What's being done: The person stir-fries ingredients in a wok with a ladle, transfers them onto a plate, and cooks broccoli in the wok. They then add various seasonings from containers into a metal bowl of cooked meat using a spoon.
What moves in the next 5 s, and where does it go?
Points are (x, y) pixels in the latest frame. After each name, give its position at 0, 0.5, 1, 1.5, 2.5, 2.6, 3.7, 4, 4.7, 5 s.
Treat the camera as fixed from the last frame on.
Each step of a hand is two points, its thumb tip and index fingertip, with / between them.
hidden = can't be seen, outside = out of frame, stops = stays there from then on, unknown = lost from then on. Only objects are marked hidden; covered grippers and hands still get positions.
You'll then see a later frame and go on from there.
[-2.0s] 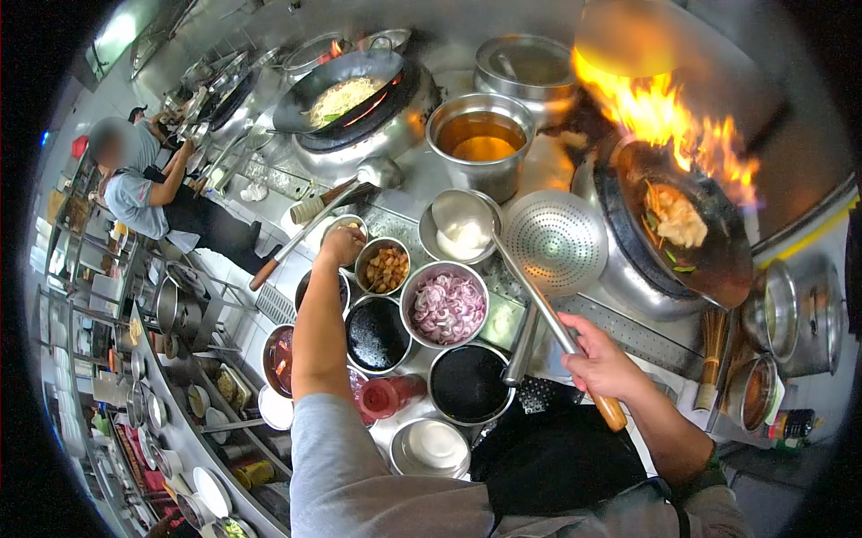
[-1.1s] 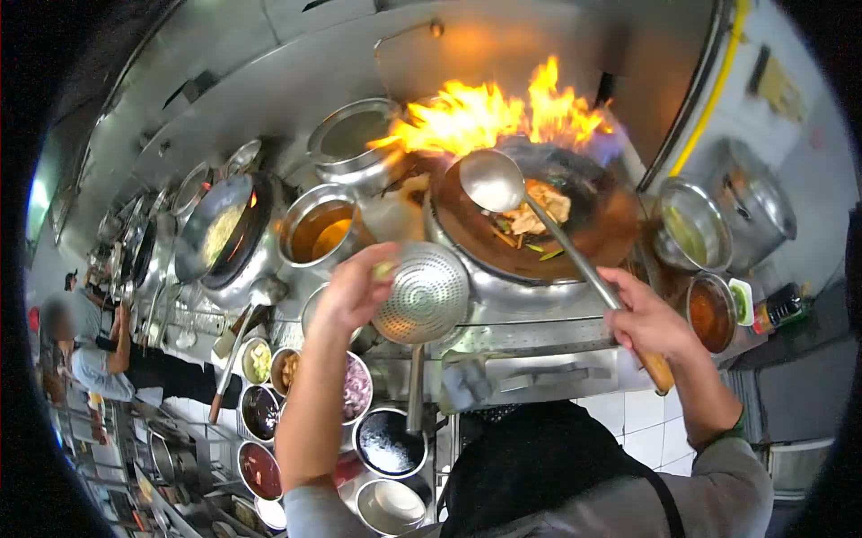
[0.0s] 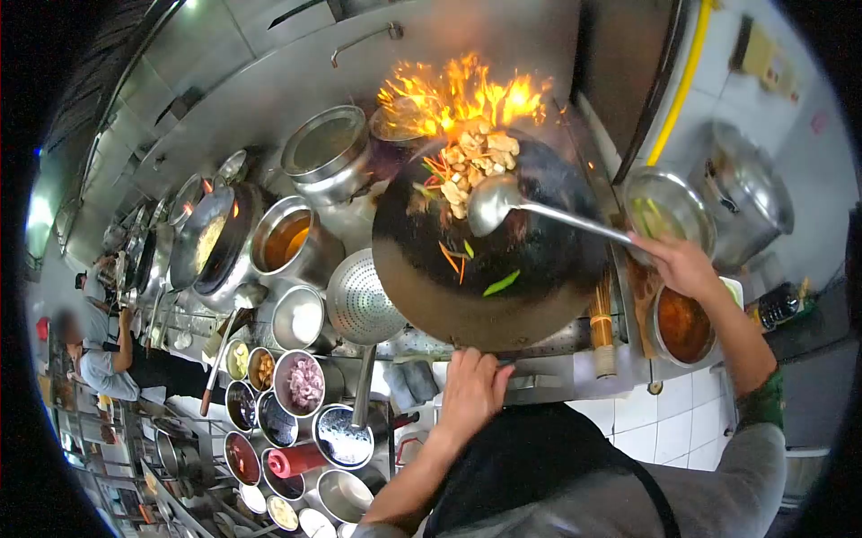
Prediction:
large black wok: (490, 239) (484, 216) (474, 215) (466, 211) (466, 211) (466, 211) (486, 217) (482, 247) (491, 208) (495, 210)
steel ladle with wooden handle: (563, 218) (559, 223) (549, 215) (502, 227) (367, 297) (406, 273) (559, 238) (566, 245) (599, 279) (717, 356)
stir-fried meat and vegetables: (471, 165) (474, 206) (471, 212) (471, 212) (471, 212) (471, 212) (476, 210) (474, 195) (484, 209) (484, 209)
left hand: (510, 366)/(497, 362) (499, 334)/(488, 330) (494, 304)/(484, 288) (405, 398)/(393, 377) (413, 423)/(402, 402) (427, 402)/(413, 377) (507, 306)/(497, 304) (499, 356)/(489, 351) (495, 301)/(488, 290) (423, 364)/(397, 336)
right hand: (664, 258)/(638, 235) (653, 265)/(629, 237) (611, 304)/(602, 262) (567, 326)/(562, 284) (458, 358)/(437, 335) (492, 344)/(475, 316) (653, 276)/(626, 249) (668, 296)/(642, 266) (610, 391)/(620, 348) (687, 460)/(712, 422)

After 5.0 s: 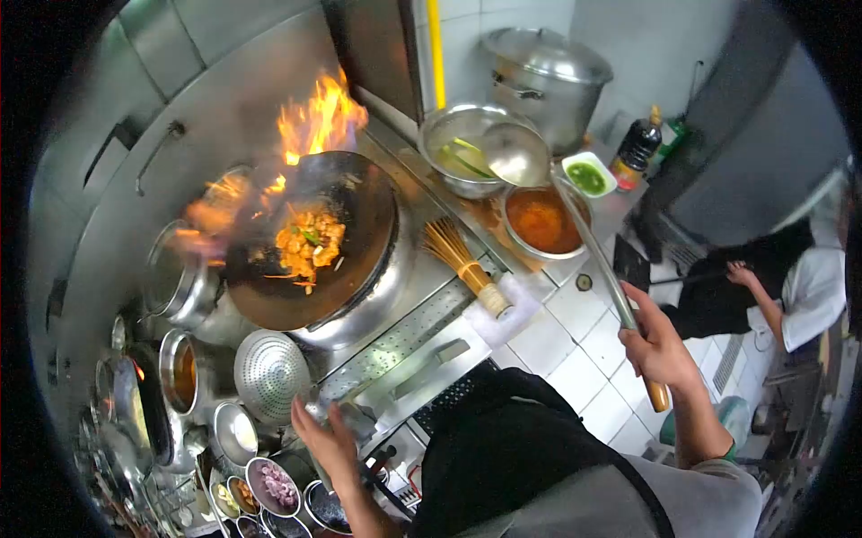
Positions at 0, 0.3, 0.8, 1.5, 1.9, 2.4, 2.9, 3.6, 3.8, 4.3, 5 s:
large black wok: (310, 242) (310, 242) (310, 242) (303, 248) (304, 241) (313, 260) (300, 243) (309, 266) (304, 257) (313, 278) (308, 268)
steel ladle with wooden handle: (582, 229) (606, 267) (509, 226) (341, 206) (360, 204) (372, 225) (398, 250) (384, 236) (391, 246) (377, 227) (385, 220)
grey-blue cloth: (350, 421) (349, 426) (348, 425) (337, 342) (350, 323) (388, 367) (344, 323) (373, 351) (361, 329) (392, 378) (368, 357)
stir-fried meat and vegetables: (308, 242) (308, 242) (308, 242) (308, 242) (308, 255) (271, 228) (291, 253) (279, 233) (285, 260) (265, 217) (276, 278)
left hand: (332, 408)/(296, 398) (339, 429)/(307, 433) (343, 428)/(325, 423) (288, 338)/(319, 322) (327, 312)/(331, 306) (352, 353)/(348, 341) (314, 304)/(328, 300) (345, 349)/(347, 344) (334, 333)/(336, 328) (360, 370)/(361, 359) (336, 350)/(340, 342)
right hand: (626, 336)/(625, 286) (633, 352)/(635, 312) (597, 332)/(579, 284) (399, 237)/(386, 213) (473, 210)/(433, 190) (486, 222)/(443, 207) (502, 295)/(475, 267) (510, 229)/(467, 213) (522, 234)/(477, 218) (491, 215)/(452, 200) (516, 258)/(477, 225)

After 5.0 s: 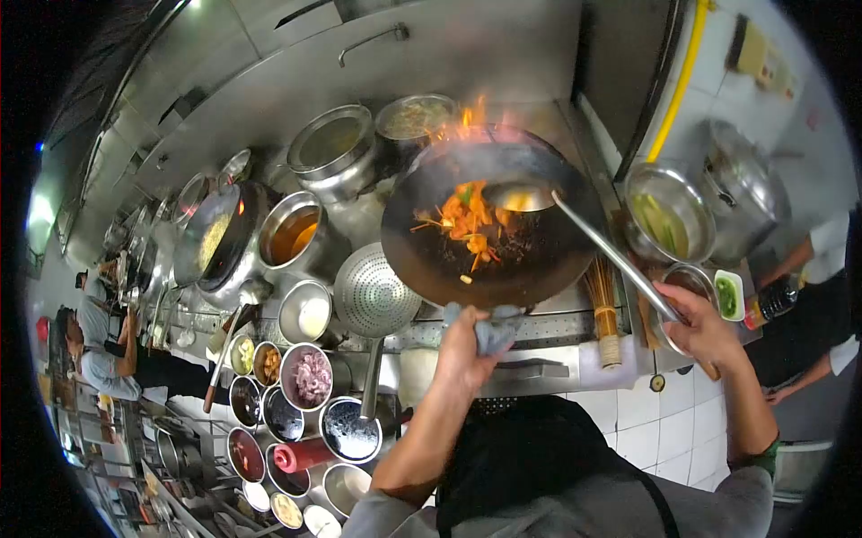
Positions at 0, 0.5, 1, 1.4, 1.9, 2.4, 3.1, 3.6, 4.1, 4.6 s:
large black wok: (490, 226) (494, 180) (360, 381) outside outside outside outside outside outside outside
steel ladle with wooden handle: (593, 235) (608, 214) (448, 383) outside outside outside outside outside outside outside
grey-blue cloth: (492, 331) (514, 309) (441, 491) outside outside outside outside outside outside outside
stir-fried meat and vegetables: (470, 218) (482, 171) (319, 375) outside outside outside outside stops
left hand: (482, 311)/(487, 305) (523, 303)/(513, 294) (427, 490)/(420, 467) outside outside outside outside outside outside outside
right hand: (669, 332)/(658, 287) (640, 262)/(624, 227) (574, 401)/(531, 377) outside outside outside outside outside outside outside

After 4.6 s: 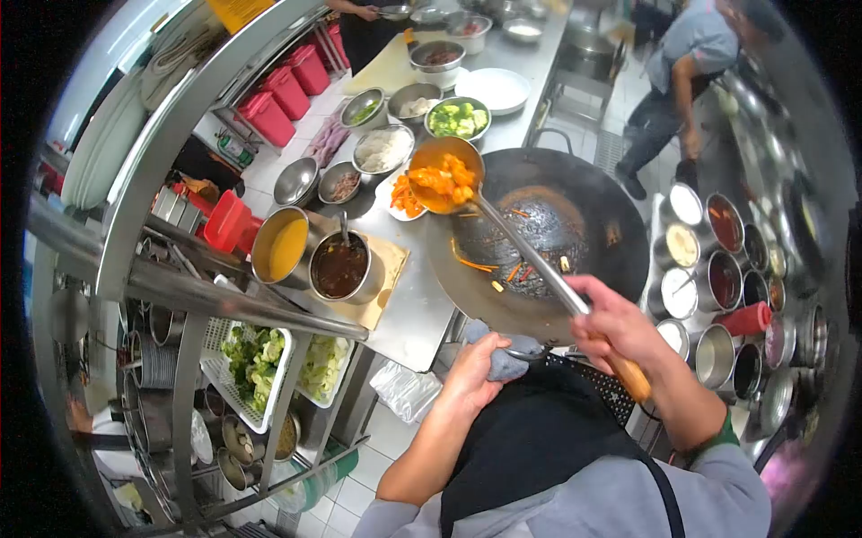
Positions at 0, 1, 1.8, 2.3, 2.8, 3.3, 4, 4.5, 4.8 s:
large black wok: (536, 245) (524, 264) (534, 245) (548, 216) (547, 250) (544, 242) (517, 268) (658, 276) (766, 414)
steel ladle with wooden handle: (523, 247) (482, 194) (571, 304) (619, 318) (496, 203) (466, 209) (468, 223) (833, 368) hidden
grey-blue cloth: (508, 354) (503, 373) (519, 336) (532, 325) (516, 350) (529, 352) (498, 404) (610, 477) (735, 485)
left hand: (505, 338)/(513, 332) (498, 358)/(503, 352) (523, 326)/(521, 315) (546, 323)/(529, 307) (519, 344)/(522, 326) (535, 350)/(519, 332) (495, 394)/(494, 384) (619, 478)/(615, 449) (746, 480)/(745, 475)
right hand: (577, 325)/(562, 287) (531, 268)/(520, 232) (636, 393)/(617, 362) (643, 384)/(640, 357) (565, 314)/(557, 264) (542, 277)/(523, 237) (502, 296)/(496, 263) (754, 491)/(757, 442) unknown

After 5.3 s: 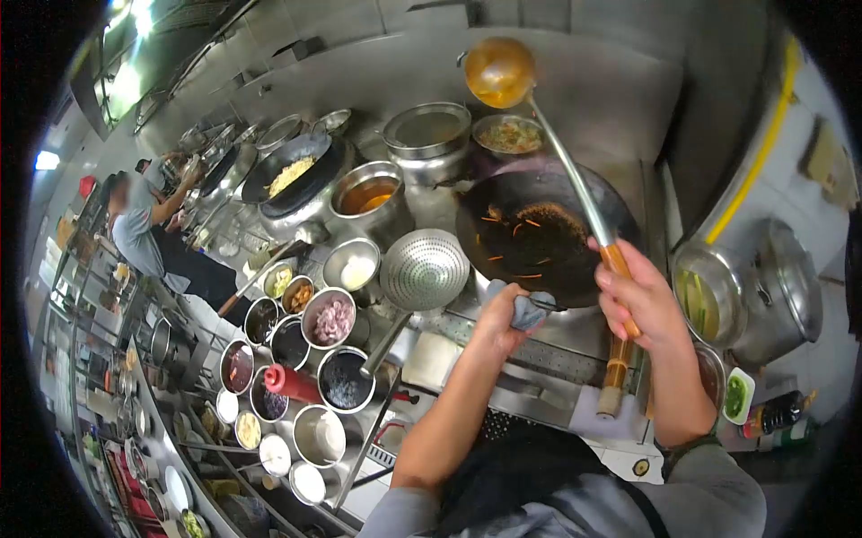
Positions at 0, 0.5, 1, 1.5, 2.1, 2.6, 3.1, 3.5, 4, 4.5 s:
large black wok: (545, 237) (546, 232) (546, 232) (546, 232) (549, 232) (550, 231) (547, 244) (497, 200) (430, 119) (459, 76)
steel ladle with wooden handle: (563, 159) (438, 130) (509, 119) (576, 196) (588, 258) (592, 246) (638, 239) (612, 240) (630, 240) (671, 260)
grey-blue cloth: (525, 307) (465, 331) (512, 312) (534, 310) (532, 313) (532, 312) (533, 331) (475, 267) (422, 160) (455, 99)
left hand: (525, 288)/(528, 287) (452, 302)/(476, 319) (491, 271)/(518, 291) (516, 268)/(539, 285) (512, 272)/(535, 286) (522, 270)/(537, 283) (533, 302)/(538, 298) (470, 240)/(485, 244) (419, 140)/(422, 144) (462, 101)/(447, 103)
right hand: (601, 274)/(595, 245) (440, 145)/(441, 143) (544, 130)/(543, 133) (620, 237)/(611, 227) (673, 337)/(656, 296) (644, 324)/(633, 286) (685, 352)/(687, 308) (626, 377)/(639, 331) (610, 389)/(637, 345) (629, 391)/(662, 358)

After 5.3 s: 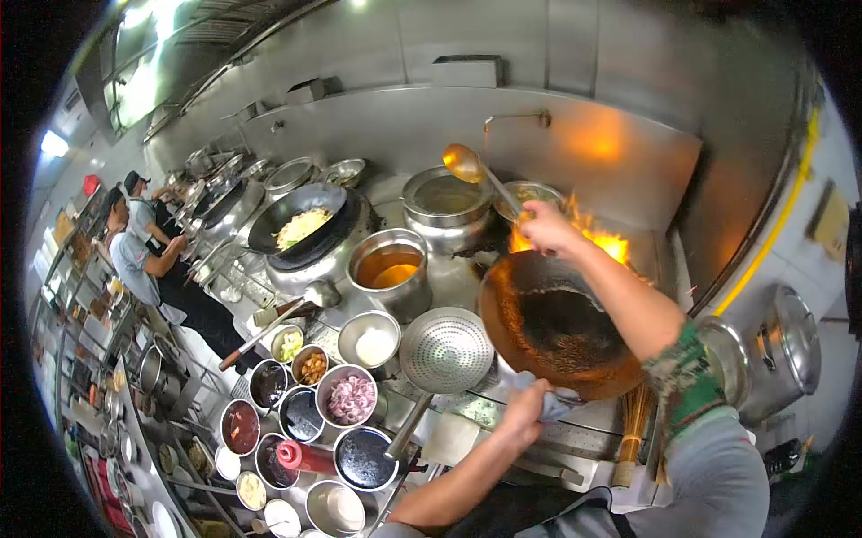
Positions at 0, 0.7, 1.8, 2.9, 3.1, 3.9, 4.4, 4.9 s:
large black wok: (566, 324) (576, 309) (575, 315) (575, 315) (575, 315) (573, 314) (575, 307) (575, 307)
steel ladle with wooden handle: (498, 188) (527, 194) (628, 275) (491, 204) (553, 240) (686, 363) hidden hidden
grey-blue cloth: (543, 399) (554, 393) (451, 431) stops
left hand: (549, 382)/(555, 381) (557, 372)/(565, 376) (473, 429)/(454, 419) (465, 435)/(430, 420) (472, 438)/(437, 413) (601, 398)/(590, 396) (471, 503)/(450, 482) outside
right hand: (525, 230)/(519, 217) (560, 206)/(557, 208) (662, 362)/(662, 326) (528, 204)/(529, 208) (594, 249)/(592, 253) (701, 448)/(708, 413) (724, 447)/(734, 424) (627, 477)/(635, 445)

